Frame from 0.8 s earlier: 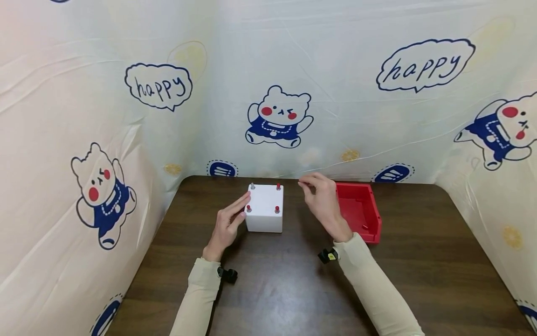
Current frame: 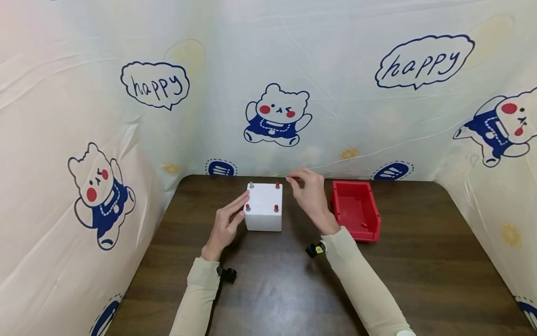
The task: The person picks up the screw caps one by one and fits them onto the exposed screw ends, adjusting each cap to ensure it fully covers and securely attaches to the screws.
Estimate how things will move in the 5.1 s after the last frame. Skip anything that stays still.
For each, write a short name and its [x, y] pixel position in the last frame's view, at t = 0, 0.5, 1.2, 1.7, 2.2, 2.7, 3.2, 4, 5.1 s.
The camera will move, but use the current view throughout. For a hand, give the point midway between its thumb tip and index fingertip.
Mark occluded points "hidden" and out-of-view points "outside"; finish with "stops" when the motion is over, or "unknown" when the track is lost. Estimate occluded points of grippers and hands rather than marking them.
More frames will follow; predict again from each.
small red screw cap: [287, 178] [282, 178] [272, 177] [266, 176] [262, 177] [256, 176] [253, 178] [252, 182] [252, 185]
right hand: [278, 177] [274, 176] [264, 175] [258, 175] [253, 174] [248, 173] [244, 177] [243, 180] [243, 182]

